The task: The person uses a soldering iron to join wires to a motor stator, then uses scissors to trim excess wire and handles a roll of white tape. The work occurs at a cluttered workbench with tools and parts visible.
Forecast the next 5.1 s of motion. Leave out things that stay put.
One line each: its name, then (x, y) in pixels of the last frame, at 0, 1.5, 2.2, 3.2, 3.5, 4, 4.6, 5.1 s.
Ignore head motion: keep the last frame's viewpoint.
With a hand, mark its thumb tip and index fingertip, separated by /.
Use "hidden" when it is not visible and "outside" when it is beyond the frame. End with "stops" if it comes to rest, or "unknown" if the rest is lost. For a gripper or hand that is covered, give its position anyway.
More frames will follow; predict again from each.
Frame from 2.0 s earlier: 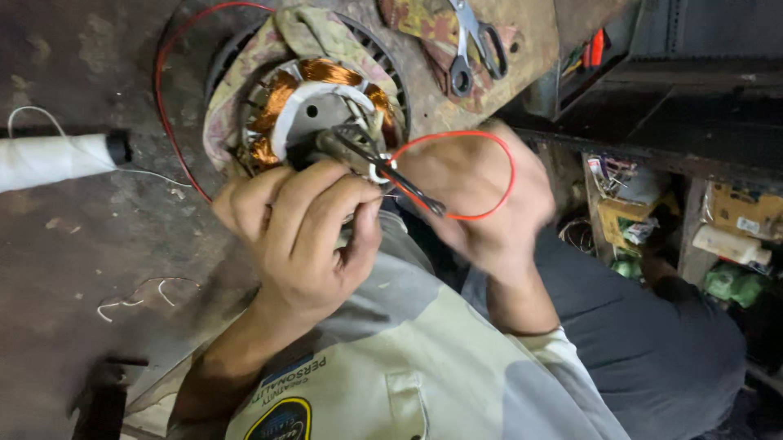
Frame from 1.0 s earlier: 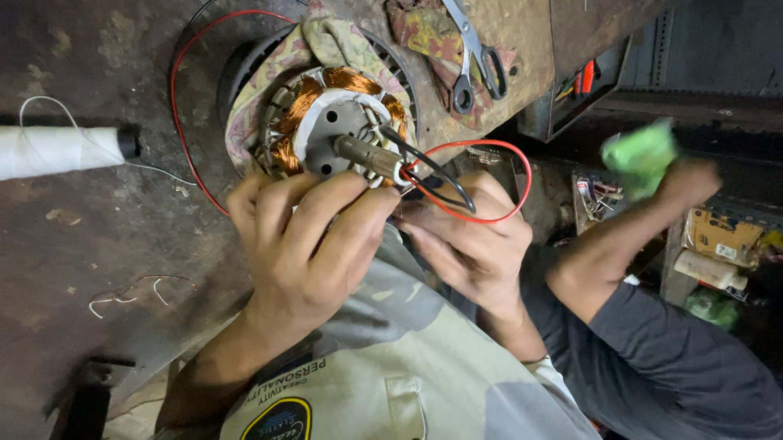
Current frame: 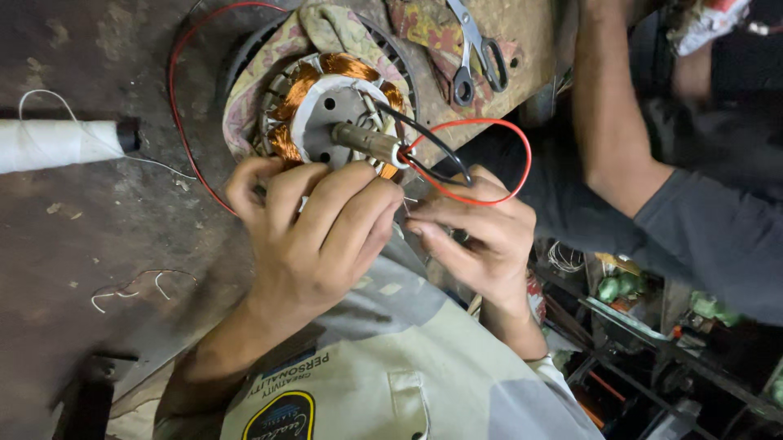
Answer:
right hand: (418, 230)/(420, 213) (407, 225)/(422, 205) (408, 190)/(408, 170) (410, 220)/(429, 201) (400, 227)/(412, 208) (413, 198)/(423, 177) (409, 207)/(411, 192) (417, 222)/(428, 204)

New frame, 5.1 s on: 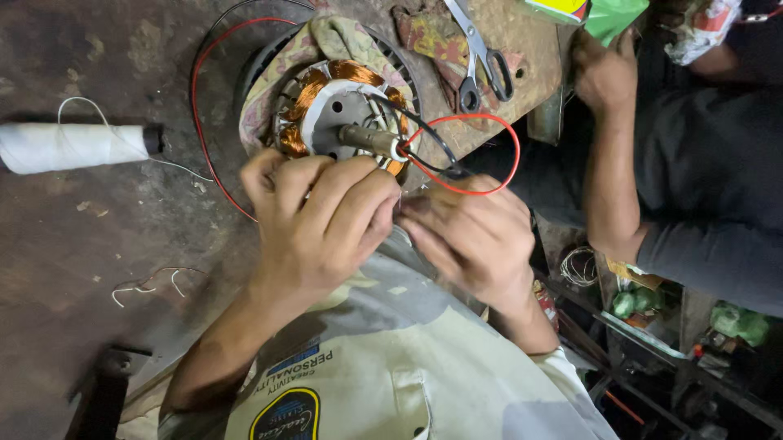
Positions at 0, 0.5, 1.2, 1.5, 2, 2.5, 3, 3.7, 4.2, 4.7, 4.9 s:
black-handled scissors: (476, 49) (476, 49) (476, 49) (476, 49) (476, 49) (476, 49) (476, 49) (476, 49) (476, 49) (480, 59) (478, 75)
thin stator lead wire: (404, 199) (395, 192) (393, 196) (389, 191) (392, 184) (396, 185) (398, 198) (404, 196) (413, 190) (413, 169) (412, 177)
left hand: (390, 197)/(384, 185) (385, 202)/(379, 189) (381, 195)/(375, 181) (384, 196)/(375, 183) (384, 194)/(377, 179) (386, 193)/(384, 181) (384, 199)/(387, 182) (383, 203)/(392, 184) (407, 203)/(402, 180) (404, 195)/(405, 180) (405, 193)/(404, 178)
right hand: (409, 224)/(419, 207) (406, 210)/(411, 190) (403, 216)/(415, 194) (396, 206)/(402, 185) (409, 190)/(414, 172) (410, 187)/(412, 166) (412, 193)/(416, 181) (411, 186)/(415, 175) (478, 96)/(497, 64) (477, 100)/(497, 73) (478, 121)/(493, 90)

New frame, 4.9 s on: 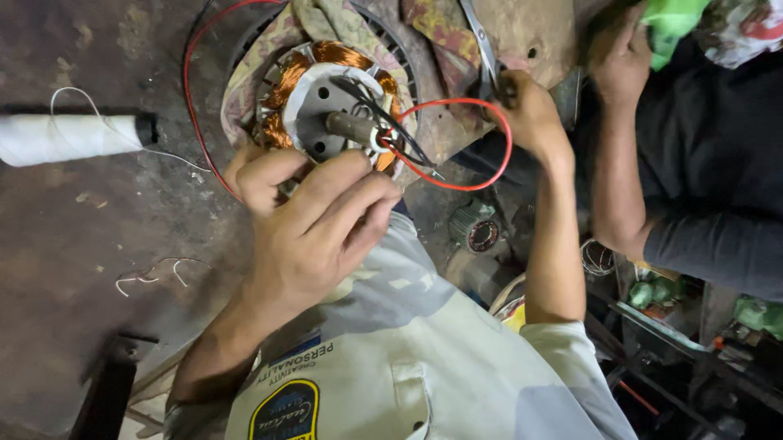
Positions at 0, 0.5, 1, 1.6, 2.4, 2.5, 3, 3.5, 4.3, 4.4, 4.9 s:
black-handled scissors: (487, 59) (448, 234) (415, 221) (412, 212) (479, 86) (475, 88) (469, 84) stops
thin stator lead wire: (399, 186) (412, 195) (408, 189) (405, 192) (388, 224) (385, 231) (383, 217) (381, 215) (378, 209) (380, 207) (383, 189)
left hand: (392, 201)/(389, 188) (391, 205)/(392, 191) (385, 209)/(395, 190) (389, 209)/(391, 188) (358, 237)/(365, 214) (361, 246)/(364, 221) (362, 235)/(357, 213) (363, 220)/(357, 194) (355, 224)/(344, 208) (358, 228)/(343, 211) (356, 212)/(342, 197)
right hand: (486, 108)/(504, 74) (420, 277)/(443, 212) (378, 296)/(401, 212) (371, 260)/(402, 206) (469, 134)/(498, 105) (467, 148)/(481, 125) (403, 225)/(403, 205) (387, 229)/(395, 201) (392, 216)/(402, 196) (394, 212)/(404, 192) (405, 189)/(415, 164)

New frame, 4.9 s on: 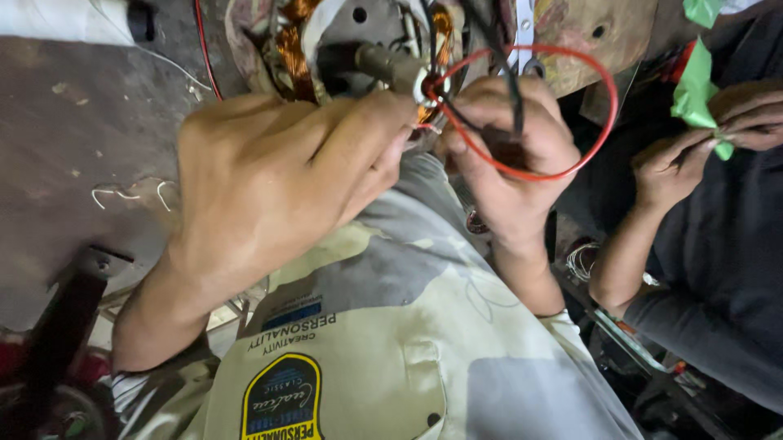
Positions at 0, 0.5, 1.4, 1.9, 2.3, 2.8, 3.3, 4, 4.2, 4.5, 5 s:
thin stator lead wire: (427, 127) (433, 113) (427, 110) (414, 118) (419, 115) (415, 100) (406, 94) hidden hidden hidden hidden
left hand: (394, 144)/(385, 118) (390, 128)/(398, 91) (379, 132)/(405, 93) (374, 127)/(406, 79) (370, 141)/(402, 81) (358, 102)/(378, 56) (363, 125)/(382, 72) (362, 143)/(383, 98) (355, 151)/(375, 97) (388, 110)/(359, 61) (372, 140)/(367, 134)
right hand: (446, 137)/(466, 109) (434, 132)/(450, 97) (436, 121)/(453, 101) (412, 134)/(435, 107) (423, 129)/(452, 104) (428, 119)/(441, 91) (410, 131)/(427, 100) (416, 130)/(428, 99) (416, 139)/(428, 111) (412, 150)/(428, 129) (405, 149)/(424, 130)

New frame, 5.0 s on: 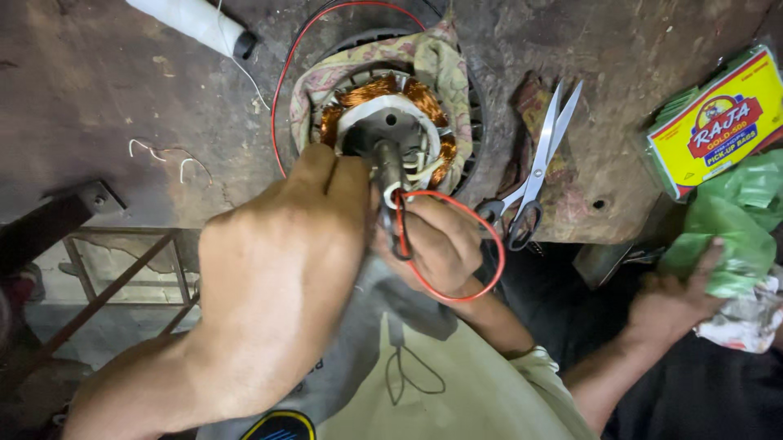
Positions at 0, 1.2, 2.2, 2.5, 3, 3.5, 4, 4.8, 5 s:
thin stator lead wire: hidden (376, 178) (377, 184) (376, 189) (378, 162) (380, 169) (383, 172) (371, 169) (368, 165)
left hand: (342, 206)/(339, 200) (368, 193)/(356, 173) (360, 201)/(347, 180) (343, 200)/(336, 171) (328, 196)/(337, 158) (348, 183)/(341, 169) (358, 182)/(352, 171) (336, 180)/(356, 146) (323, 174)/(347, 149)
right hand: (380, 221)/(399, 215) (386, 219)/(393, 208) (391, 194)/(403, 186) (388, 175)/(413, 162) (383, 171)/(412, 162) (382, 177)/(414, 162) (393, 169)/(417, 166) (395, 180)/(415, 164) (393, 181)/(405, 165)

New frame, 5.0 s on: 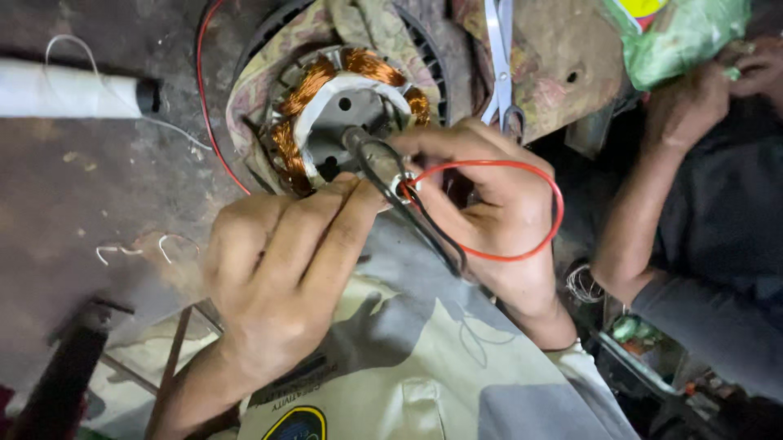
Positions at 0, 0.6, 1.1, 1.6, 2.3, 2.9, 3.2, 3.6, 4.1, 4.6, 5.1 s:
thin stator lead wire: (398, 179) (381, 172) (412, 167) hidden hidden hidden hidden hidden (414, 166) (414, 161) hidden
left hand: (355, 211)/(373, 177) (371, 222)/(369, 177) (395, 223)/(388, 177) (379, 232)/(376, 192) (366, 209)/(365, 189) (365, 222)/(357, 186) (370, 228)/(361, 199) (371, 231)/(370, 206) (388, 208)/(385, 194) (385, 181)/(387, 171) (388, 202)/(398, 156)
right hand: (417, 177)/(420, 155) (410, 203)/(435, 169) (451, 178)/(452, 144) (475, 169)/(468, 126) (500, 181)/(493, 132) (502, 188)/(482, 132) (488, 210)/(450, 158) (536, 215)/(453, 167) (463, 154)/(449, 149) (444, 157)/(418, 147) (438, 179)/(432, 148)

